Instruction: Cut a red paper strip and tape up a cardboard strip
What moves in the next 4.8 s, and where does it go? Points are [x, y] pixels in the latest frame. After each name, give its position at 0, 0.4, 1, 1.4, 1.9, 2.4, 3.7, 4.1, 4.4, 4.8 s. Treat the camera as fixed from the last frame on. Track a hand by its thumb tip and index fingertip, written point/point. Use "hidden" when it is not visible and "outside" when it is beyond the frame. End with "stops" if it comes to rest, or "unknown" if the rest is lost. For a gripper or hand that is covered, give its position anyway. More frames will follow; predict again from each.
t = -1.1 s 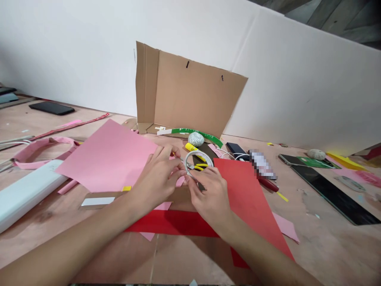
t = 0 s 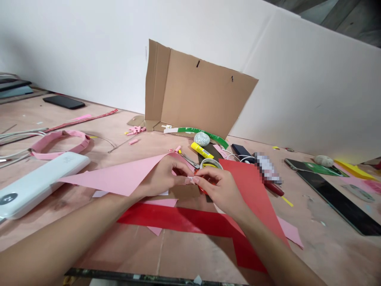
short piece of white tape: [190, 180] [187, 186] [191, 186] [187, 190] [188, 192] [189, 192] [188, 192] [187, 192] hidden hidden
left hand: [197, 181]/[196, 185] [197, 179]/[191, 187] [184, 183]/[183, 188] [181, 188]/[177, 195] [181, 186]/[174, 195] [184, 188]/[179, 193] [176, 194]/[169, 206] unknown
right hand: [193, 177]/[193, 183] [194, 180]/[196, 187] [194, 185]/[200, 191] [190, 186]/[197, 194] [191, 190]/[198, 197] [193, 190]/[198, 197] [194, 189]/[199, 193] [195, 190]/[194, 197] [169, 207]/[154, 209] [155, 199]/[150, 211]

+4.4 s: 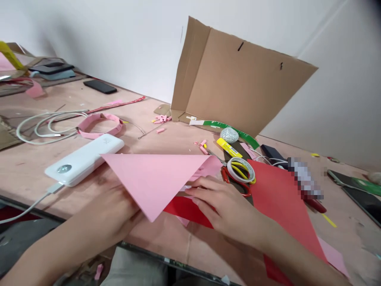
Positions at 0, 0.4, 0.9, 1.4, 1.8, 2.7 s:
left hand: [143, 202]/[159, 195] [147, 209]/[167, 201] [149, 209]/[167, 201] [149, 211]/[167, 202] [150, 211]/[167, 203] [149, 209]/[159, 211]
right hand: [198, 198]/[182, 197] [182, 188]/[177, 198] stops

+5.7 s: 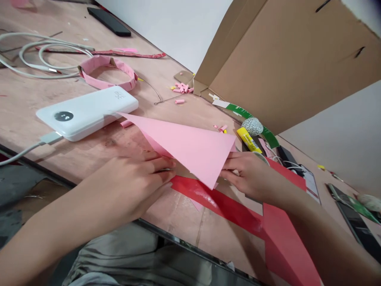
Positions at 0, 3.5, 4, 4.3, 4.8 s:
left hand: [165, 183]/[176, 182] [155, 179]/[163, 177] [169, 183]/[168, 179] [165, 180]/[161, 181] [172, 185]/[173, 181]
right hand: [218, 169]/[209, 177] [222, 176]/[216, 181] unknown

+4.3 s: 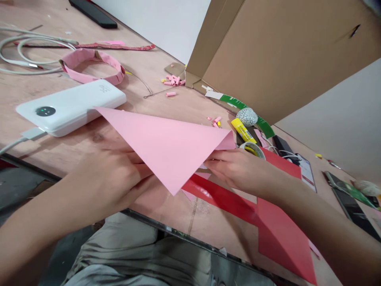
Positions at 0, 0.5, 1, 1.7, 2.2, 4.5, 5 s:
left hand: [153, 173]/[151, 174] [159, 176]/[163, 173] [154, 177]/[172, 169] [154, 173]/[167, 170] [153, 175]/[165, 168] unknown
right hand: [212, 168]/[204, 169] [211, 170]/[209, 173] [211, 166]/[215, 174] [210, 164]/[207, 172] [208, 164]/[207, 172] [220, 173]/[207, 174] [225, 172]/[214, 178]

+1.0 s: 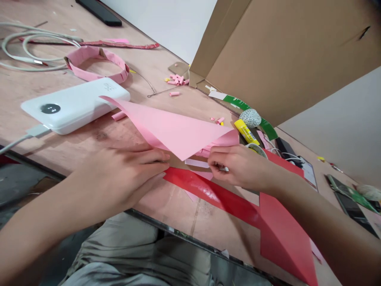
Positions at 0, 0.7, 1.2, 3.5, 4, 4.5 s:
right hand: [214, 167]/[218, 175] [213, 165]/[211, 172] [211, 165]/[210, 172] [223, 174]/[210, 175] [228, 173]/[217, 179] [228, 172]/[218, 177]

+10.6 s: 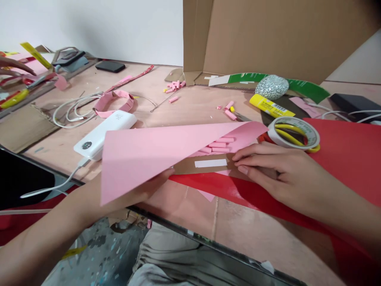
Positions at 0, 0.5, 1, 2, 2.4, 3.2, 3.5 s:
white tape roll: [293, 134] [293, 134] [293, 134] [286, 134] [272, 118] [163, 97] [165, 104]
right hand: [243, 167]/[234, 170] [244, 166]/[232, 169] [244, 166]/[234, 171] [249, 112]/[252, 124] [269, 127]/[258, 122] [177, 109]/[172, 113] [191, 130]/[186, 130]

